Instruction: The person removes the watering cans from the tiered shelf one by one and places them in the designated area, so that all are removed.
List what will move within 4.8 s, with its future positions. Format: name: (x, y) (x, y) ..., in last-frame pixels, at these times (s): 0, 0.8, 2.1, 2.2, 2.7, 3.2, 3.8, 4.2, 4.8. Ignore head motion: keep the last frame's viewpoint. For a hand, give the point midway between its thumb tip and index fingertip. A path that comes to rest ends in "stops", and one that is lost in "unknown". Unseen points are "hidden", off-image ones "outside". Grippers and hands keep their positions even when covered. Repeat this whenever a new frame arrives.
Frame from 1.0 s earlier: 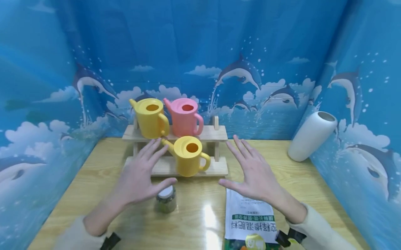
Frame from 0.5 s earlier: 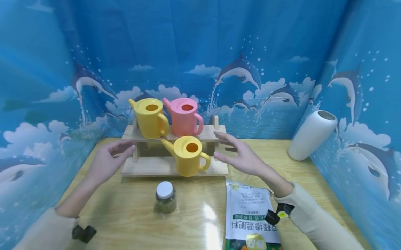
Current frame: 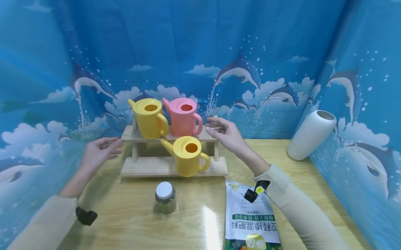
pink watering can: (184, 117) (184, 116) (209, 114) (214, 114) (244, 116) (245, 133) (238, 144) stops
right hand: (205, 124) (197, 122) (222, 121) (228, 121) (256, 123) (254, 139) (246, 147) (244, 150) (247, 145)

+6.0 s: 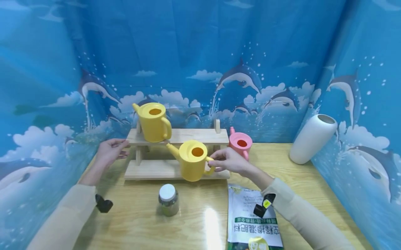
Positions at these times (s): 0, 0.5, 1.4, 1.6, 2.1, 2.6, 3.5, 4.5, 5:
yellow watering can: (193, 160) (221, 156) (278, 127) (273, 138) (264, 150) stops
yellow watering can: (154, 122) (154, 122) (154, 122) (154, 122) (154, 122) (154, 122) (154, 122) (159, 127) (196, 120)
right hand: (208, 164) (239, 159) (285, 136) (282, 143) (272, 155) (274, 147) (187, 129) (173, 127) (211, 124)

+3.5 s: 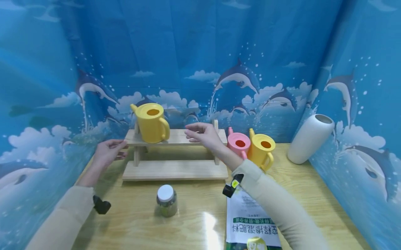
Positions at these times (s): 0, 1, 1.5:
yellow watering can: (152, 123) (157, 127) (194, 120)
right hand: (186, 130) (171, 128) (210, 124)

